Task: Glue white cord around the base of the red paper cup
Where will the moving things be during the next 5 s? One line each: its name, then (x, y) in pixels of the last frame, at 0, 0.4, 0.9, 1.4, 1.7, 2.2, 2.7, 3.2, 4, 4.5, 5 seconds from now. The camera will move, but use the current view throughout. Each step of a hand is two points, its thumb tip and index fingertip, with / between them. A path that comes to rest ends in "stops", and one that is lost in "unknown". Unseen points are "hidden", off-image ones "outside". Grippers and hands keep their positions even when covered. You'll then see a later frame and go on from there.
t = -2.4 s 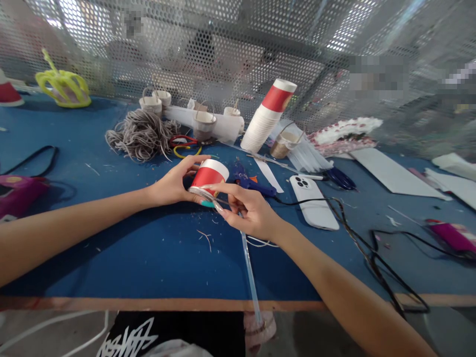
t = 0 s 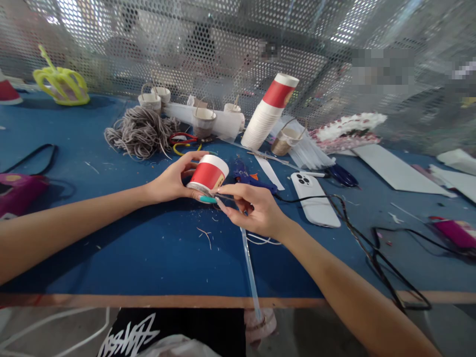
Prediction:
left hand: (207, 201)/(211, 157) (206, 200)/(209, 156) (205, 198)/(209, 155) (205, 198)/(208, 155) (204, 197)/(209, 155) (202, 195)/(209, 152) (201, 194)/(207, 152) (201, 193)/(206, 153) (201, 190)/(206, 153) (200, 187)/(205, 153) (199, 186)/(205, 153)
right hand: (223, 206)/(215, 195) (224, 206)/(216, 196) (228, 206)/(218, 193) (228, 206)/(220, 193) (229, 206)/(221, 192) (231, 206)/(222, 195) (233, 203)/(223, 195) (234, 201)/(221, 190) (231, 204)/(217, 194) stops

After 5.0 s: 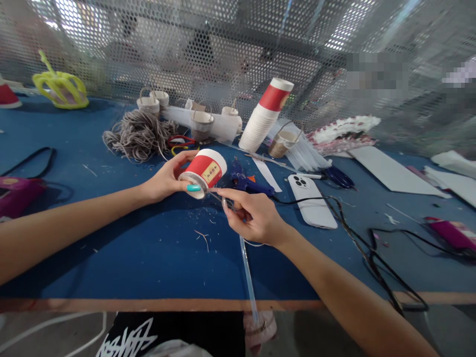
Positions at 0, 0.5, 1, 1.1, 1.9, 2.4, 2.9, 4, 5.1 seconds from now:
red and white paper cup: (203, 172) (202, 170) (203, 171) (203, 171) (203, 171) (203, 175) (207, 179) (201, 167) (198, 157)
length of grey-white cord: (218, 197) (217, 198) (215, 199) (215, 199) (216, 200) (218, 207) (220, 209) (213, 206) (215, 212)
blue hot glue gun: (248, 183) (248, 183) (248, 183) (248, 183) (248, 183) (248, 183) (248, 183) (248, 183) (270, 160)
left hand: (196, 188)/(202, 155) (195, 183)/(202, 155) (195, 185)/(202, 156) (195, 185)/(202, 156) (195, 188)/(202, 156) (200, 207)/(201, 153) (201, 217)/(202, 147) (206, 195)/(188, 150) (203, 181)/(187, 143)
right hand: (227, 208)/(213, 194) (229, 208)/(215, 194) (226, 210)/(208, 188) (226, 210)/(210, 190) (227, 209)/(222, 189) (210, 215)/(226, 157) (216, 209)/(224, 160) (218, 232)/(213, 195) (253, 168)/(255, 177)

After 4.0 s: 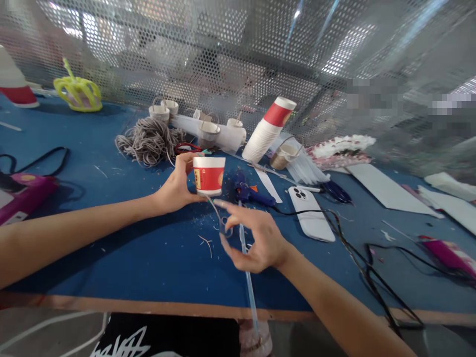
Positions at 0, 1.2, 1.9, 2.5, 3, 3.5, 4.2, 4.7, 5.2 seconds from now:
red and white paper cup: (209, 176) (206, 166) (206, 168) (207, 168) (207, 168) (205, 165) (202, 163) stops
blue hot glue gun: (251, 193) (275, 172) (258, 192) (254, 195) (255, 194) (260, 192) (264, 189) stops
left hand: (212, 202)/(198, 159) (209, 189)/(196, 152) (209, 189)/(198, 151) (207, 191)/(198, 150) (207, 191)/(198, 150) (207, 190)/(194, 151) (206, 188)/(190, 153) stops
right hand: (225, 239)/(224, 204) (257, 179)/(259, 188) (238, 201)/(245, 208) (235, 204)/(243, 211) (238, 205)/(246, 211) (240, 203)/(251, 212) (244, 201)/(255, 216) stops

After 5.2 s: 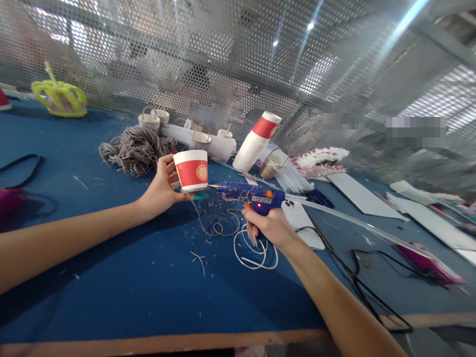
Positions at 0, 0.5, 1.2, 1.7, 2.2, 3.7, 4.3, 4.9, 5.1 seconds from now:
red and white paper cup: (192, 171) (191, 169) (193, 174) (194, 178) (198, 185) stops
length of grey-white cord: (207, 232) (208, 232) (207, 232) (204, 209) (217, 205) (219, 205) stops
blue hot glue gun: (257, 197) (255, 195) (244, 199) (261, 211) stops
left hand: (195, 196)/(178, 160) (197, 197)/(178, 161) (198, 197)/(180, 160) (201, 200)/(185, 162) (202, 207)/(190, 168) (203, 210)/(192, 169) stops
right hand: (238, 211)/(251, 226) (239, 207)/(247, 218) (242, 202)/(250, 184) (203, 223)/(227, 213) (207, 207)/(229, 198) (211, 211)/(230, 197) (208, 212)/(228, 196) (215, 207)/(229, 196) (215, 210)/(229, 197)

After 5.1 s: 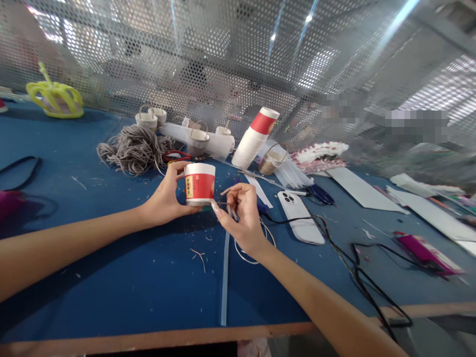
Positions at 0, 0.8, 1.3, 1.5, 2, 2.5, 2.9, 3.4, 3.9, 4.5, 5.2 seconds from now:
right hand: (214, 207)/(228, 194) (214, 208)/(229, 193) (218, 206)/(229, 194) (216, 207)/(229, 193) (220, 211)/(230, 195) (221, 214)/(228, 198) (221, 213)/(229, 198) (223, 210)/(229, 197) (220, 212)/(229, 197) (222, 209)/(230, 197) (223, 216)/(230, 198)

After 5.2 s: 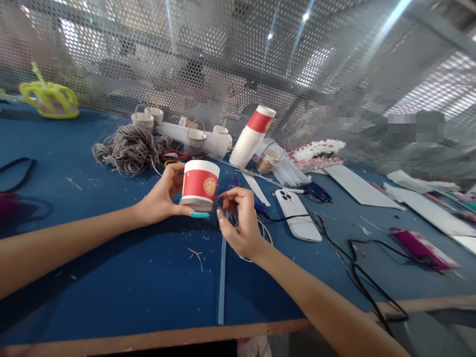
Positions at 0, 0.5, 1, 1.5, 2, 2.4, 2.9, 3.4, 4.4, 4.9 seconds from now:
red and white paper cup: (199, 184) (200, 183) (207, 195) (202, 190) (200, 187) (200, 186) (200, 186) (199, 186) (185, 165) (185, 168)
length of grey-white cord: (219, 206) (219, 205) (222, 214) (218, 210) (219, 209) (220, 208) (220, 208) (220, 208) (202, 220) (201, 221)
blue hot glue gun: (258, 205) (258, 205) (258, 205) (258, 205) (258, 205) (258, 205) (258, 205) (258, 205) (258, 205) (241, 198)
left hand: (197, 214)/(190, 170) (199, 213)/(192, 166) (196, 234)/(199, 163) (199, 220)/(196, 161) (199, 218)/(192, 163) (199, 217)/(192, 164) (199, 216)/(192, 165) (199, 217)/(190, 167) (193, 192)/(172, 154) (193, 194)/(171, 149)
right hand: (219, 214)/(226, 197) (204, 220)/(224, 176) (208, 219)/(220, 170) (214, 222)/(222, 169) (213, 215)/(224, 178) (214, 214)/(226, 181) (214, 216)/(227, 183) (216, 214)/(228, 183) (239, 208)/(239, 175) (243, 207)/(243, 195)

